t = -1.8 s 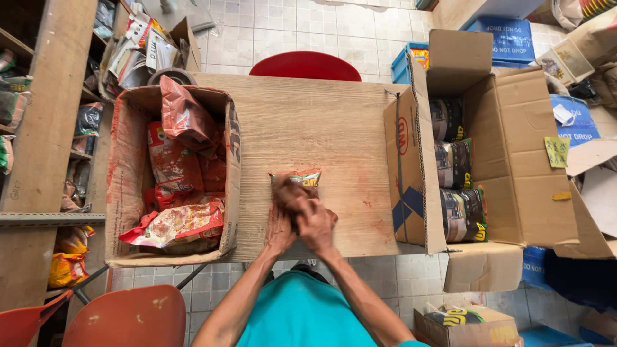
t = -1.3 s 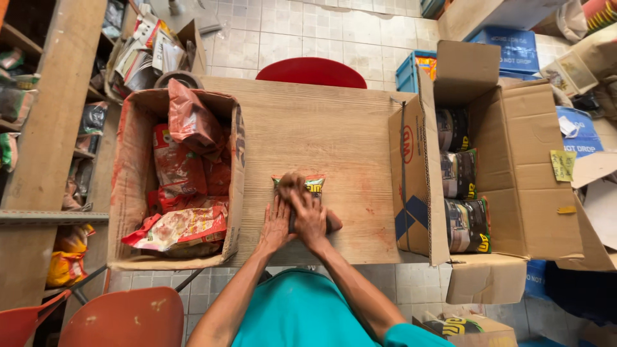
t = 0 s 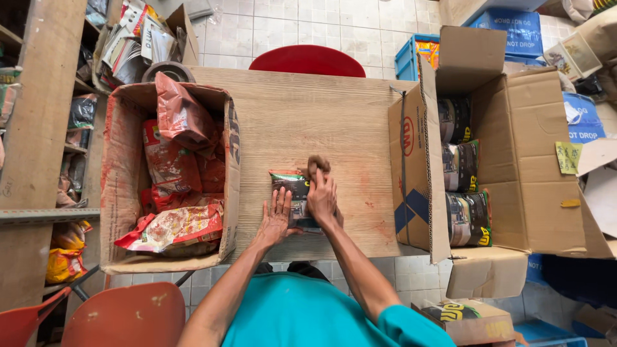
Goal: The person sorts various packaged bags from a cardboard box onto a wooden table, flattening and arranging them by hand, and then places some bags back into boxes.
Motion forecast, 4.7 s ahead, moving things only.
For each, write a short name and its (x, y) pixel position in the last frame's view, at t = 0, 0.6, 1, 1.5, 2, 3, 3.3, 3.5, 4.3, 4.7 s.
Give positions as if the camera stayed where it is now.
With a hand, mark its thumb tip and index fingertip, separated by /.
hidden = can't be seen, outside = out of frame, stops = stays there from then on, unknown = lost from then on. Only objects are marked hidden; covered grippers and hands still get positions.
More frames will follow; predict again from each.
brown cleaning rag: (321, 181) (323, 183) (325, 192) (308, 198) (308, 184) (297, 176) (300, 162) (294, 173) (294, 173) (349, 176)
left hand: (305, 240)/(292, 195) (309, 239)/(299, 183) (308, 238)/(298, 183) (305, 236)/(298, 190) (307, 237)/(299, 190) (307, 240)/(298, 191) (306, 238)/(297, 190) (307, 238)/(298, 191) (309, 241)/(295, 193) (307, 239)/(298, 187)
right hand: (312, 186)/(318, 172) (312, 185)/(319, 171) (316, 196)/(318, 185) (299, 201)/(292, 190) (300, 186)/(294, 183) (281, 177)/(275, 175) (282, 158)/(280, 155) (274, 178)/(271, 177) (275, 175)/(270, 170) (306, 172)/(316, 166)

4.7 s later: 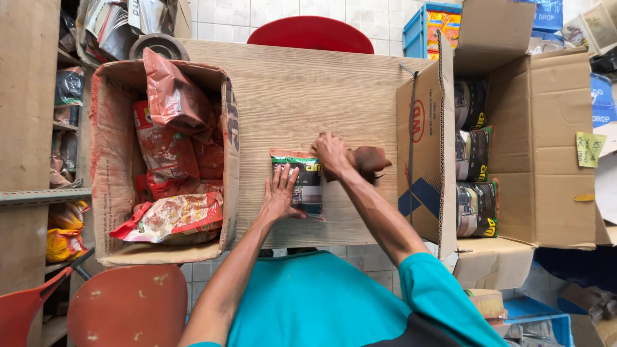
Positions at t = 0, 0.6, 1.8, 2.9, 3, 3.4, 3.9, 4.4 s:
brown cleaning rag: (353, 160) (322, 168) (302, 182) (296, 187) (305, 175) (293, 173) (289, 176) (281, 190)
left hand: (309, 225)/(300, 171) (308, 224)/(298, 171) (291, 225)/(282, 178) (272, 228)/(266, 201) (274, 224)/(266, 200) (278, 232)/(288, 217) (287, 236)/(306, 220) (292, 251)/(297, 225)
right hand: (308, 155)/(319, 149) (312, 164)/(326, 155) (287, 189)/(290, 182) (288, 191)/(285, 180) (293, 177)/(296, 167) (281, 171)/(271, 160) (263, 176)/(258, 173) (245, 200)/(240, 201)

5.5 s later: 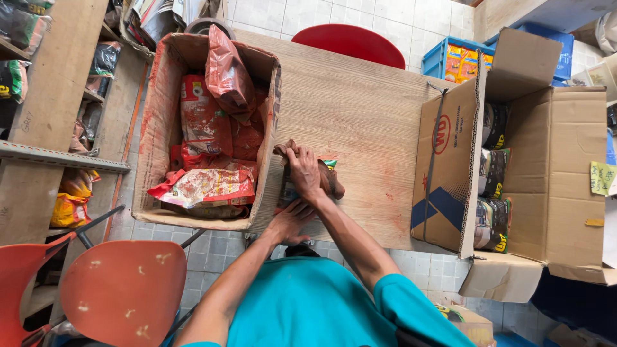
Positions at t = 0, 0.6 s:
brown cleaning rag: (308, 172) (312, 192)
left hand: (314, 246)/(323, 215) (309, 256)/(326, 232)
right hand: (293, 162)/(289, 154) (291, 203)/(288, 204)

